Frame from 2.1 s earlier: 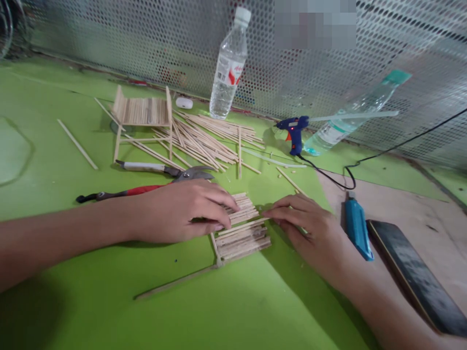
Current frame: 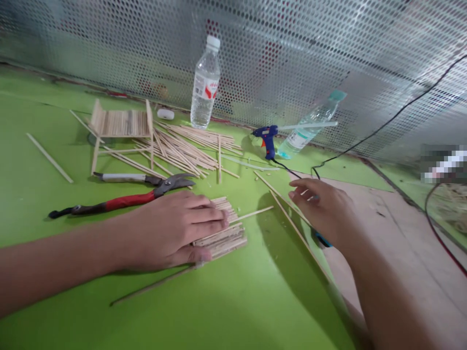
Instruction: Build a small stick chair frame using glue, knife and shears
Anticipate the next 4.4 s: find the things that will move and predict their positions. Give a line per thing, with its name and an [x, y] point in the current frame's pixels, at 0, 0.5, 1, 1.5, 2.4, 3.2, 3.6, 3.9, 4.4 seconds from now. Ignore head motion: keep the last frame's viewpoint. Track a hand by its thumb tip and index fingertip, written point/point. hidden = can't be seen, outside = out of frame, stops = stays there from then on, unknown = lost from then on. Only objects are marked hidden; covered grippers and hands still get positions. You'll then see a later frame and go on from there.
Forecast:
blue utility knife: [321, 236] [321, 236] [297, 239] [259, 245] [253, 247] [256, 246] [253, 246] [256, 246] [246, 231]
flat glued stick panel: [226, 231] [225, 231] [220, 230] [221, 231] [219, 233] [219, 233] [206, 237] [199, 252] [166, 209]
thin wooden stick: [244, 217] [244, 215] [240, 219] [237, 219] [239, 218] [241, 218] [237, 218] [234, 219] [234, 213]
left hand: [211, 257]/[230, 222] [212, 256]/[230, 223] [213, 256]/[230, 225] [214, 256]/[229, 226] [213, 251]/[229, 226] [214, 269]/[223, 206] [190, 261]/[216, 208] [212, 277]/[220, 222] [222, 286]/[226, 225]
right hand: [292, 191]/[290, 186] [335, 187]/[337, 195] unknown

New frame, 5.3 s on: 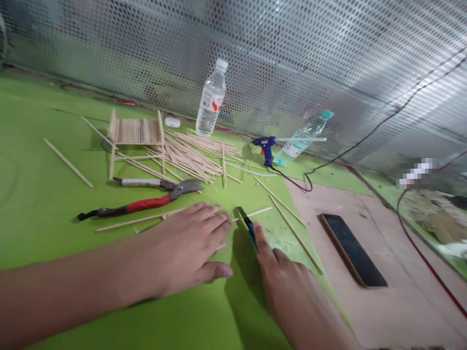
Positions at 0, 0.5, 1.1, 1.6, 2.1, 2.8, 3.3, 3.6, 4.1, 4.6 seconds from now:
blue utility knife: [251, 231] [253, 238] [264, 245] [269, 243] [266, 240] [271, 238] [253, 201] [247, 207] [239, 201] [252, 211]
flat glued stick panel: [175, 214] [175, 216] [200, 247] [200, 247] [200, 247] [200, 247] [200, 247] [200, 247] [200, 247] [198, 242]
thin wooden stick: [244, 217] [248, 222] [254, 221] [253, 218] [254, 218] [244, 214] [267, 187] [207, 229] [192, 237] [198, 243]
left hand: [234, 279]/[233, 224] [229, 275]/[232, 226] [236, 229]/[228, 227] [215, 222]/[230, 221] [214, 224]/[233, 220] [223, 215]/[225, 218] [254, 192]/[253, 191] [208, 228]/[209, 227] [181, 218]/[191, 210] [183, 239]/[190, 219]
right hand: [287, 286]/[256, 231] [288, 284]/[254, 234] [276, 263]/[262, 230] [279, 260]/[265, 229] [282, 266]/[267, 227] [280, 260]/[265, 226] [255, 207]/[249, 186] [254, 215]/[249, 197] [245, 221]/[237, 207] [229, 238]/[214, 231]

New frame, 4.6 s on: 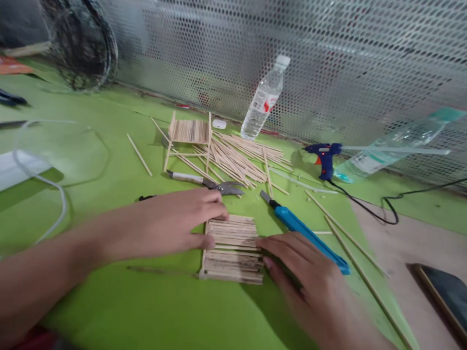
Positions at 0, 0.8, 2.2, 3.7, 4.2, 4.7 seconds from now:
dark blue hot glue gun: [325, 156] [325, 156] [347, 138] [303, 236] [290, 246] [284, 248]
flat glued stick panel: [233, 250] [242, 257] stops
left hand: [220, 242]/[227, 222] [230, 245]/[238, 235] [231, 251]/[233, 254] [201, 232]/[184, 237] [211, 226]/[198, 234] [212, 226]/[199, 235]
right hand: [269, 256]/[254, 243] [273, 253]/[263, 251] [337, 149]/[344, 148] [302, 250]/[298, 239] [291, 257]/[281, 239] [291, 260]/[281, 246]

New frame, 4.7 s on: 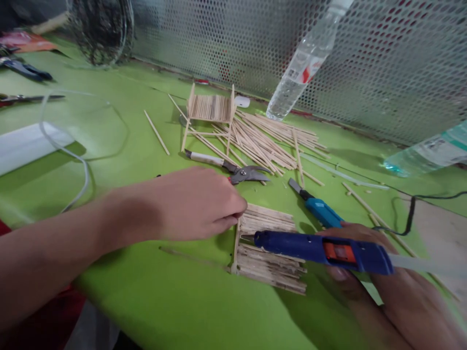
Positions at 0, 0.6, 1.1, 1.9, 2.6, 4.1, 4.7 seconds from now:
dark blue hot glue gun: [325, 250] [322, 251] [323, 252] [331, 249] [355, 241] [322, 238] [317, 241]
left hand: [235, 215]/[219, 222] [234, 214]/[222, 222] [232, 218]/[229, 225] [235, 219]/[230, 229] [236, 216]/[229, 225] stops
right hand: [331, 264]/[319, 247] [334, 265]/[320, 243] [336, 268]/[320, 242] [344, 262]/[325, 244] [315, 252]/[347, 239] [329, 240]/[331, 242] [322, 245]/[332, 253]

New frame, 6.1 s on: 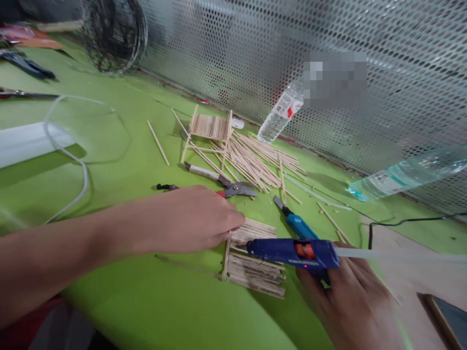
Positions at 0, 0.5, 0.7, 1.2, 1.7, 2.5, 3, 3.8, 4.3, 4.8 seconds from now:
dark blue hot glue gun: [296, 253] [297, 254] [298, 254] [302, 254] [305, 256] [307, 256] [309, 256] [312, 256] [316, 258] [318, 260]
right hand: [302, 260]/[304, 258] [305, 260]/[304, 254] [306, 261]/[304, 251] [319, 270]/[311, 273] [319, 266]/[310, 264] unknown

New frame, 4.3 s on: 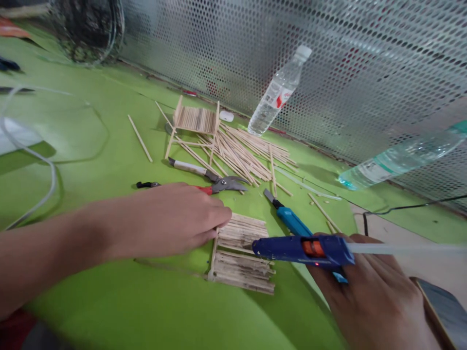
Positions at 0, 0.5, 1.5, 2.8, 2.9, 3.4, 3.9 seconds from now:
dark blue hot glue gun: [305, 250] [307, 252] [313, 251] [321, 251] [322, 251] [317, 250] [318, 249]
right hand: [313, 256]/[313, 250] [313, 254]/[315, 248] [323, 252]/[323, 247] [331, 248]/[334, 249] [329, 249]/[332, 249] [323, 246]/[335, 265] [322, 244]/[333, 259]

